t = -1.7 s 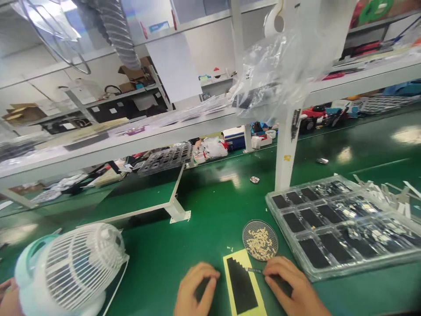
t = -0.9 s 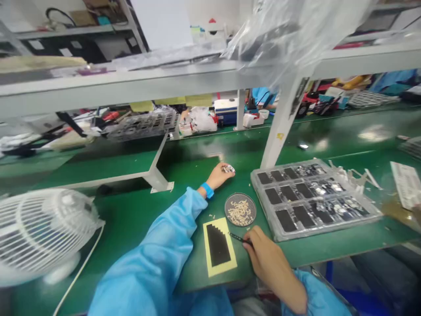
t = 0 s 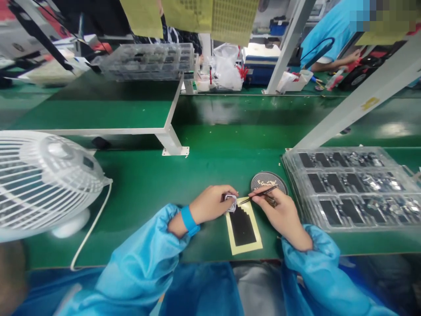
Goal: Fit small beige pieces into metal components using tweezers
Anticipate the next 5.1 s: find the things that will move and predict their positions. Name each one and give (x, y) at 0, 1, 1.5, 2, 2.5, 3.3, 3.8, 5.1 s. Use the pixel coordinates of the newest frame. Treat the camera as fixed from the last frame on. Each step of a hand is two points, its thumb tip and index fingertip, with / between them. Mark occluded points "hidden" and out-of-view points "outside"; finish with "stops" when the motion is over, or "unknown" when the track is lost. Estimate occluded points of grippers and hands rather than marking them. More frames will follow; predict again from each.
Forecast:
black tweezers: (258, 193) (281, 197) (266, 203) (262, 203) (270, 202) (275, 204) (273, 204) (398, 194)
small pinkish metal casing: (231, 202) (233, 201) (234, 200) (233, 201) (235, 201) (241, 205) (244, 207) (251, 206)
left hand: (234, 200)/(239, 199) (236, 198)/(240, 195) (232, 200)/(241, 192) (234, 199)/(241, 193) (231, 205)/(243, 194) (243, 207)/(249, 196) (248, 210)/(252, 198) (250, 198)/(245, 194)
right hand: (254, 197)/(254, 193) (263, 199)/(264, 199) (257, 204)/(257, 203) (256, 203)/(254, 202) (261, 203)/(263, 201) (264, 205)/(270, 203) (262, 205)/(266, 202) (373, 198)/(384, 190)

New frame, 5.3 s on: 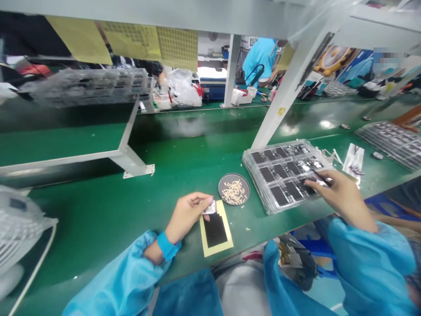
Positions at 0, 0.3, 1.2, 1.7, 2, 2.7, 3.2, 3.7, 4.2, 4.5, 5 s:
black tweezers: (320, 176) (313, 178) (230, 203) (229, 199) (231, 201) (231, 198) (230, 197) (228, 196) (226, 198) (229, 198) (226, 195)
small pinkish metal casing: (209, 207) (211, 208) (214, 216) (213, 211) (214, 206) (217, 203) (216, 201) (215, 201) (216, 203) (218, 204) (213, 202)
small black screen module: (312, 182) (305, 176) (220, 203) (216, 199) (215, 203) (216, 201) (215, 201) (213, 199) hidden hidden hidden
left hand: (215, 198)/(213, 200) (213, 198)/(213, 202) (215, 206)/(216, 208) (212, 199)/(215, 205) (207, 197)/(214, 194) (215, 210)/(215, 192) (213, 208)/(215, 191) (215, 207)/(214, 191) (215, 207)/(218, 196) (215, 207)/(219, 198) (212, 206)/(215, 196)
right hand: (307, 181)/(315, 177) (300, 175)/(307, 178) (217, 211)/(216, 202) (219, 203)/(222, 205) (221, 205)/(224, 211) (220, 203)/(224, 209) (219, 203)/(224, 210) (217, 201)/(222, 194) (211, 203)/(221, 205) (212, 204)/(222, 206) (212, 201)/(216, 195)

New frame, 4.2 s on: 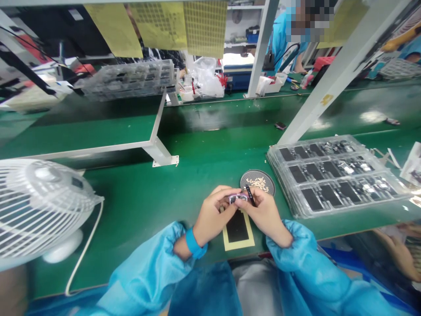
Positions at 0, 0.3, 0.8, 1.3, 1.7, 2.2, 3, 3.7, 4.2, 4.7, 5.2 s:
black tweezers: (251, 196) (253, 195) (251, 192) (250, 198) (250, 198) (263, 186) (279, 219) (283, 208) (283, 202) (248, 191) (247, 191)
small pinkish metal casing: (237, 198) (239, 200) (233, 197) (231, 198) (230, 198) (233, 197) (217, 143) (206, 141) stops
small pinkish metal casing: (280, 126) (280, 126) (280, 126) (280, 126) (280, 126) (280, 126) (280, 126) (280, 115) (230, 179) (206, 193) (220, 204)
left hand: (240, 204)/(242, 192) (239, 203)/(242, 195) (236, 202)/(238, 192) (232, 201)/(237, 191) (231, 200)/(237, 190) (232, 198)/(235, 190) (222, 143)/(219, 139) (267, 127)/(263, 127) (223, 172)/(228, 175) (224, 193)/(224, 182) (226, 198)/(228, 198)
right hand: (235, 199)/(244, 202) (236, 200)/(245, 203) (236, 197)/(240, 191) (239, 199)/(238, 197) (238, 199)/(238, 198) (255, 185)/(254, 187) (276, 220)/(269, 217) (278, 211)/(271, 215) (269, 209)/(264, 208) (240, 198)/(240, 194) (238, 198)/(238, 195)

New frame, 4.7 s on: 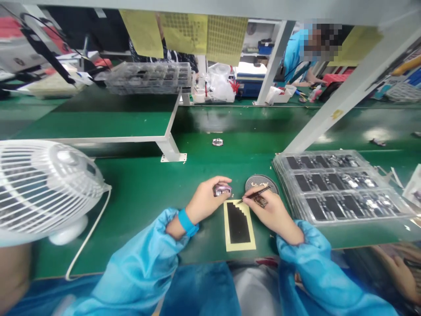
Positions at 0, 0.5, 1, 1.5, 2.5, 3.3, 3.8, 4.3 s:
black tweezers: (255, 194) (253, 194) (254, 196) (258, 199) (266, 206) stops
small pinkish metal casing: (222, 189) (229, 204) (230, 202) (230, 202) (238, 208) stops
left hand: (230, 194)/(231, 183) (231, 199)/(233, 199) (231, 198)/(233, 198) (231, 198)/(232, 198) (236, 206)/(239, 201) stops
right hand: (246, 200)/(246, 196) (244, 200)/(243, 197) (246, 202)/(246, 199) (249, 202)/(248, 202) (254, 207)/(253, 207) stops

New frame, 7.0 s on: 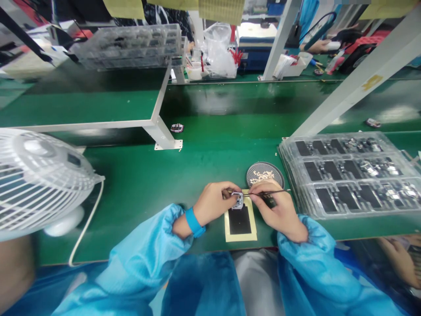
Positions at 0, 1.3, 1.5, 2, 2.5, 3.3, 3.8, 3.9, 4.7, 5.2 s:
black tweezers: (264, 193) (264, 193) (264, 191) (266, 191) (267, 194) (265, 196) (268, 201) (269, 201) (284, 201) (289, 192)
left hand: (236, 196)/(241, 193) (237, 197)/(242, 194) (238, 197)/(242, 194) (238, 198)/(242, 195) (237, 198)/(243, 195) (237, 198)/(242, 194) (236, 195)/(241, 192) (236, 194)/(240, 190) (238, 196)/(240, 183) (243, 193)/(242, 186)
right hand: (254, 196)/(253, 193) (254, 197)/(253, 195) (255, 195)/(255, 193) (255, 194)/(256, 194) (256, 198)/(256, 197) (255, 198)/(253, 198) (256, 200)/(253, 202) (257, 200)/(255, 201) (262, 200)/(266, 202) (269, 190)/(278, 188)

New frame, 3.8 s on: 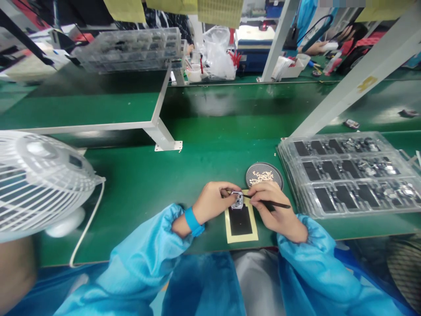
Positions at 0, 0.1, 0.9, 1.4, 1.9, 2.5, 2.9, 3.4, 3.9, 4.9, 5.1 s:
black tweezers: (266, 201) (268, 201) (283, 201) (288, 192) (272, 201) (275, 202) (273, 203) (271, 200) (291, 201) (277, 213) (367, 234)
small pinkish metal casing: (237, 199) (237, 199) (238, 197) (240, 194) (242, 193) (245, 191) (241, 184) (242, 184) (234, 185) (251, 203) (239, 196)
left hand: (236, 196)/(240, 192) (236, 195)/(240, 191) (238, 196)/(240, 183) (242, 193)/(242, 187) (241, 190)/(245, 184) (243, 191)/(245, 182) (239, 184)/(240, 175) (239, 185)/(240, 177) (240, 188)/(236, 176) (255, 210)/(248, 192) (249, 201)/(237, 182)
right hand: (255, 200)/(252, 202) (256, 200)/(254, 201) (261, 200)/(265, 201) (268, 190)/(277, 188) (252, 203)/(255, 200) (254, 200)/(258, 200) (254, 200)/(258, 203) (253, 200)/(256, 201) (281, 198)/(271, 206) (261, 212)/(262, 208) (348, 219)/(336, 218)

